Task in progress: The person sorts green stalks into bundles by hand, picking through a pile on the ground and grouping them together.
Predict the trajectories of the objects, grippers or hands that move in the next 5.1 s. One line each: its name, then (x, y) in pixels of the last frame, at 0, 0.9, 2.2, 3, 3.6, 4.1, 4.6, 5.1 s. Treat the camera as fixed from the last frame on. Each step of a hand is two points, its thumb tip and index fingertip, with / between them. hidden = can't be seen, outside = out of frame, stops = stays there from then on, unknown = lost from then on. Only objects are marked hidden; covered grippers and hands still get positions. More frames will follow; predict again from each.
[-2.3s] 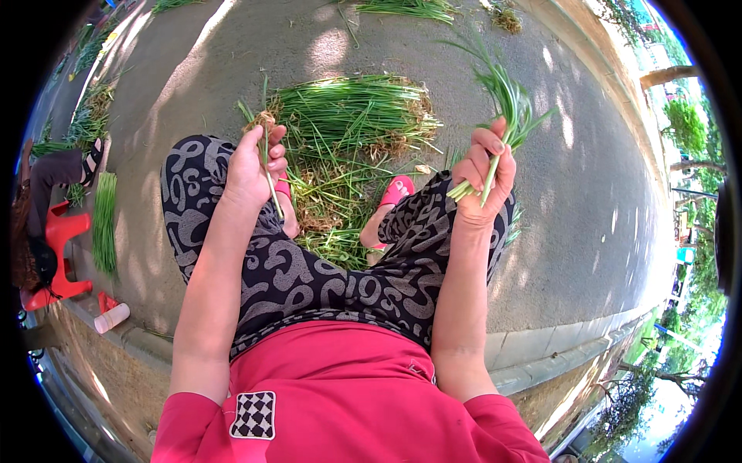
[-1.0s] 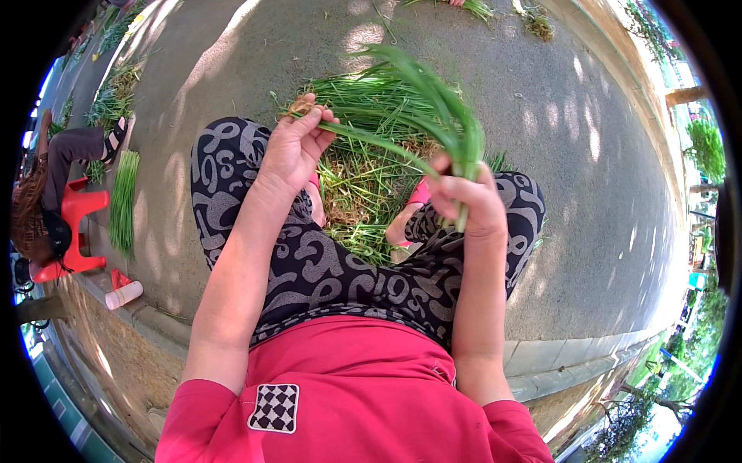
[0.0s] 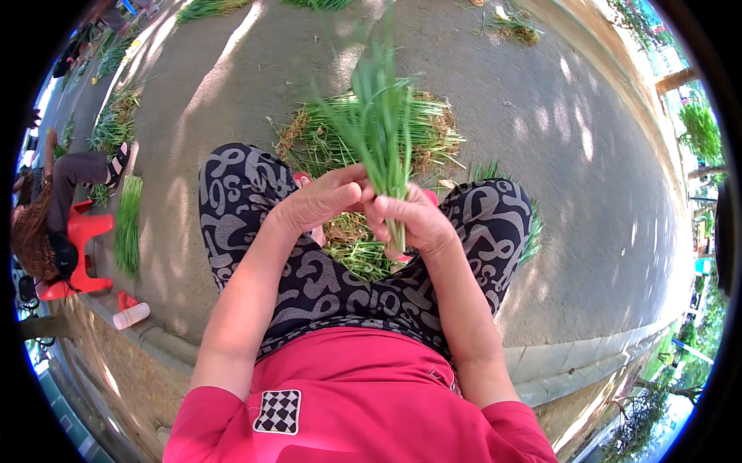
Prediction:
bundle of trimmed green stalks: (385, 145) (295, 139) (285, 130) (322, 136) (348, 132) (362, 128) (346, 134) (378, 140)
left hand: (359, 186)/(388, 169) (321, 137)/(317, 111) (341, 153)/(335, 131) (344, 147)/(355, 127) (366, 179)/(380, 159) (370, 190)/(383, 174) (360, 171)/(370, 160) (371, 194)/(377, 192)
right hand: (379, 201)/(364, 198) (395, 166)/(360, 172) (342, 204)/(358, 153) (357, 200)/(347, 212) (414, 138)/(409, 132) (419, 108)/(418, 92) (432, 137)/(422, 130) (413, 140)/(404, 143)

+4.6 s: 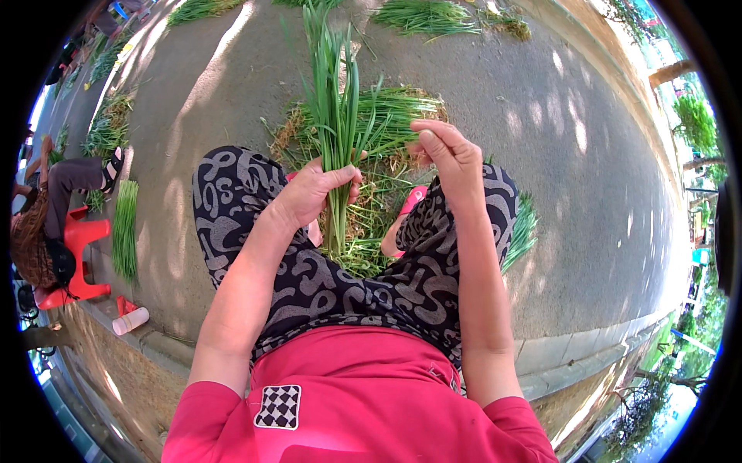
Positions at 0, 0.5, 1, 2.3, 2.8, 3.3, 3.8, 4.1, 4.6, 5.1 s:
bundle of trimmed green stalks: (339, 133) (371, 137) (303, 131) (317, 157) (507, 105) (523, 234) (506, 243) (506, 245) hidden hidden
left hand: (353, 169)/(363, 158) (365, 192)/(371, 189) (324, 137)/(334, 133) (275, 123)/(283, 118) (283, 132)/(293, 124) (292, 136)/(304, 131) (295, 139)/(308, 135) (297, 140)/(310, 136) (308, 144)/(314, 136) (251, 145)/(249, 131)
right hand: (424, 134)/(414, 127) (405, 137)/(397, 140) (366, 178)/(363, 167) (414, 198)/(415, 199) (543, 163)/(546, 173) (510, 250)/(514, 262) (484, 266)/(489, 277) (472, 270)/(483, 277) (501, 236)/(505, 240) (444, 108)/(444, 102)

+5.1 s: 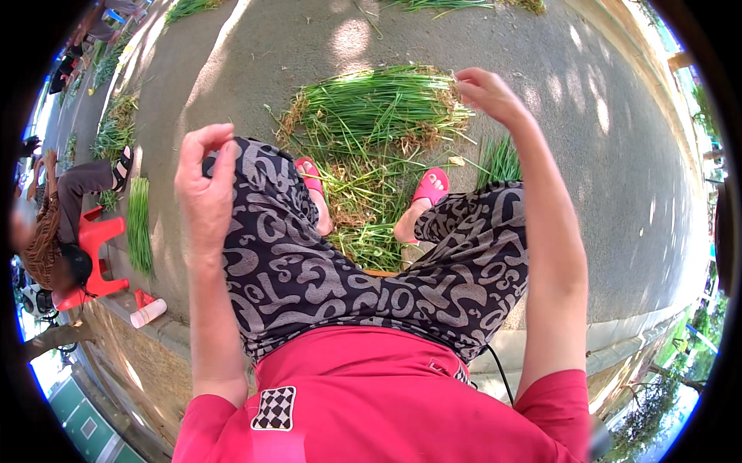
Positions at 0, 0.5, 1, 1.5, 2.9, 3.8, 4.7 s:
heap of green and brown stalk trimmings: (364, 214) (364, 214) (364, 198) (356, 214) (357, 209) (362, 206) (362, 206)
left hand: (237, 146)/(234, 131) (211, 174)/(214, 166) (199, 188)/(204, 180) stops
right hand: (458, 86)/(458, 79) (387, 179)/(390, 171) (373, 186)/(378, 164) (352, 235)/(346, 227) (350, 193)/(349, 183) (420, 143)/(416, 138) (423, 157)/(421, 152)

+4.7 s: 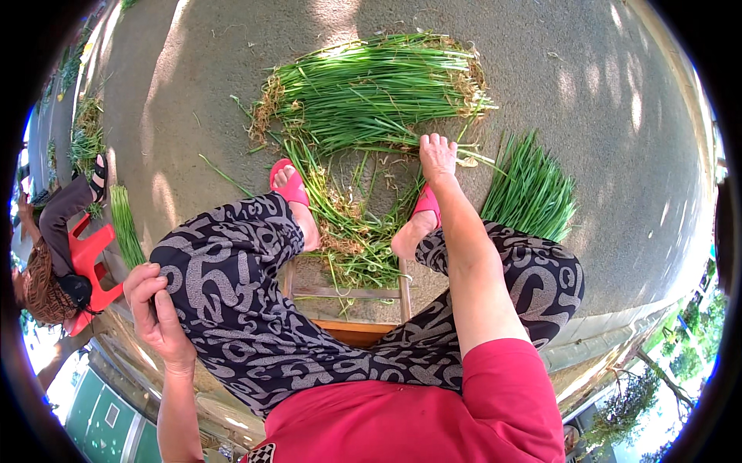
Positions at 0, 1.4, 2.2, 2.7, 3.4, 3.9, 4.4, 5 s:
bunch of green stalks with dry brown leaves: (388, 139) (348, 157) (407, 116) (405, 131) (404, 137) (407, 141) (400, 123) (343, 8)
right hand: (427, 149)/(426, 143) (333, 171)/(337, 167) (439, 118)/(436, 108) (439, 136)/(439, 131) (444, 148)/(449, 132) (439, 156)/(439, 145) (435, 133)/(436, 126) (318, 149)/(330, 114)

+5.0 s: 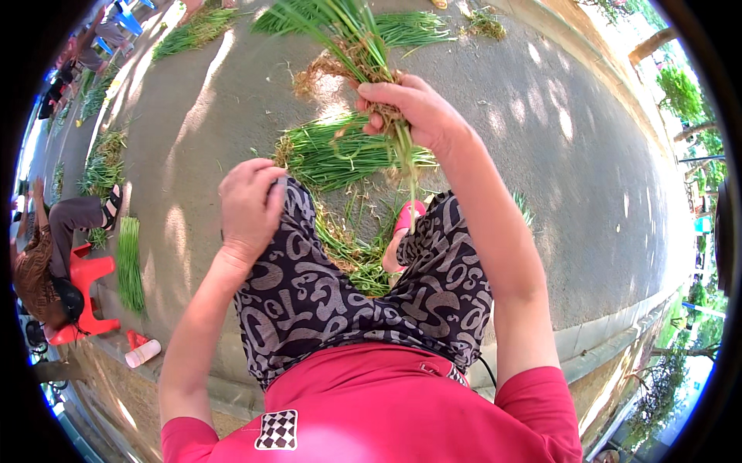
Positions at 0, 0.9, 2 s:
bunch of green stalks with dry brown leaves: (369, 64) (291, 174) (303, 176)
left hand: (280, 184)/(282, 174) (308, 168)/(312, 155) (328, 189)/(325, 175)
right hand: (365, 89)/(362, 93) (370, 195)/(358, 198) (352, 208)/(350, 206)

